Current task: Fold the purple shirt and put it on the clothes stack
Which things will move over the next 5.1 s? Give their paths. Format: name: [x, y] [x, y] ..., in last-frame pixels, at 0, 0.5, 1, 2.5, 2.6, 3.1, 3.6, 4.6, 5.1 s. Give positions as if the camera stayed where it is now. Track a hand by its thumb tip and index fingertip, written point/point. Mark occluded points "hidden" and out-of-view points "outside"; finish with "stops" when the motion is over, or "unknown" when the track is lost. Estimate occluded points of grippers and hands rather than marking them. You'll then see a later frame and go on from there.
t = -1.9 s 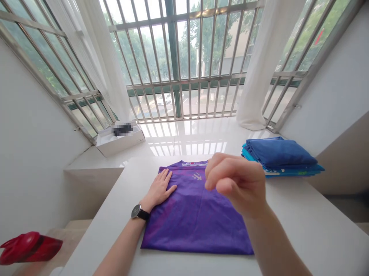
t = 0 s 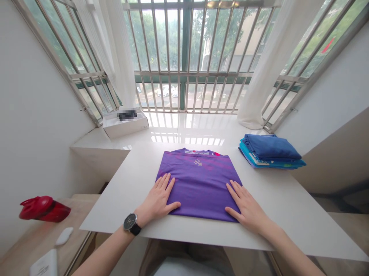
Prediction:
purple shirt: [199, 184] [199, 184] [202, 210] [199, 177] [199, 175] [199, 173] [196, 167] stops
left hand: [178, 204]/[176, 179] [161, 235]/[166, 207] [147, 234]/[154, 230] [165, 163]/[163, 167] [164, 162]/[162, 165] [164, 170]/[162, 159] [176, 173]/[174, 161] [173, 163]/[166, 155] [170, 161]/[162, 161]
right hand: [226, 207]/[226, 184] [248, 251]/[246, 218] [274, 252]/[264, 241] [231, 168]/[234, 174] [229, 166]/[233, 172] [230, 170]/[234, 176] [213, 173]/[217, 162] [216, 172]/[222, 161] [216, 171]/[223, 161]

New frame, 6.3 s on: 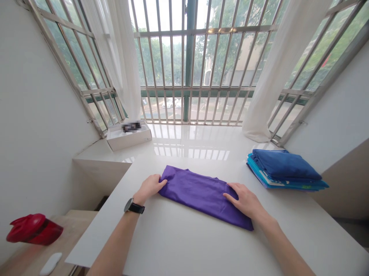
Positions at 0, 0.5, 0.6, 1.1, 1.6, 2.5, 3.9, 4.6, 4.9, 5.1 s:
purple shirt: [202, 195] [202, 203] [200, 202] [204, 202] [207, 203] [212, 194] [212, 192] [217, 193] stops
left hand: [166, 180]/[161, 185] [166, 176]/[164, 175] [164, 170]/[164, 169] [170, 168]/[169, 163] [208, 226]/[221, 207] [209, 229]/[210, 217] [194, 201]/[200, 188] [197, 202]/[203, 201] [204, 212]/[207, 201] [205, 218]/[208, 209]
right hand: [225, 193]/[226, 185] [225, 197]/[223, 196] [222, 199]/[220, 200] [218, 200]/[216, 201] [214, 189]/[210, 193] [217, 186]/[223, 177] [218, 192]/[215, 190] [218, 199]/[220, 201] [221, 201]/[224, 202] [222, 203]/[227, 204]

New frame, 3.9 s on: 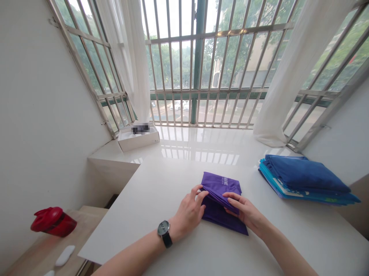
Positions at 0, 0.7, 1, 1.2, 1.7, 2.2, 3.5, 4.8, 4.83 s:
left hand: [201, 206]/[208, 193] [204, 207]/[210, 207] [212, 219]/[215, 208] [213, 226]/[216, 216] [212, 225]/[212, 219] [215, 214]/[219, 204] [216, 197]/[205, 179] [233, 214]/[233, 194] [234, 212]/[234, 195]
right hand: [227, 198]/[223, 196] [227, 206]/[229, 208] [230, 208]/[233, 210] [232, 211]/[236, 212] [235, 220]/[235, 217] [236, 196]/[235, 198] [219, 203]/[221, 184] [243, 201]/[243, 200] [245, 203]/[243, 200]

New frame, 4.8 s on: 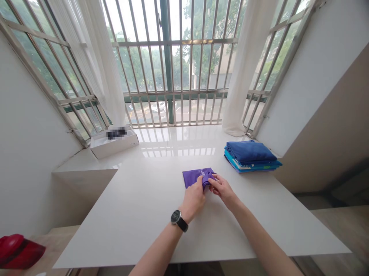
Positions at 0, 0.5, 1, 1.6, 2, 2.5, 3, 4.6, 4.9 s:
purple shirt: [198, 179] [228, 178] [257, 142] [255, 148] [248, 150] [249, 149] [232, 154] [233, 159] [218, 144]
stack of folded blue clothes: [251, 156] [251, 156] [251, 156] [251, 156] [251, 156] [253, 162] [237, 168] hidden [237, 168]
left hand: [203, 190]/[204, 177] [227, 167]/[229, 164] [249, 141]/[245, 134] [249, 139]/[245, 129] [250, 149]/[242, 141] unknown
right hand: [208, 179]/[209, 178] [243, 181]/[224, 178] [264, 137]/[265, 136] [258, 140]/[256, 138] [246, 147]/[246, 141] [262, 148]/[257, 151] [245, 156]/[242, 155] [243, 156]/[240, 156] [227, 128]/[223, 126]

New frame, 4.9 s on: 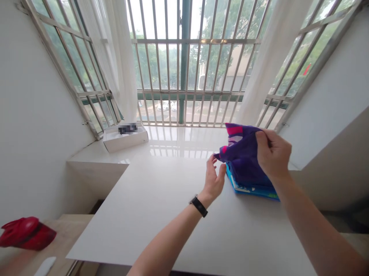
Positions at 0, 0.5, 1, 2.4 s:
purple shirt: [245, 152] [194, 196] [204, 202] [171, 202]
left hand: [224, 166]/[216, 155] [195, 185]/[193, 195] [191, 179]/[191, 185] [166, 181]/[164, 174]
right hand: [259, 135]/[251, 133] [209, 157]/[206, 161] [217, 168]/[211, 171] [243, 163]/[244, 161]

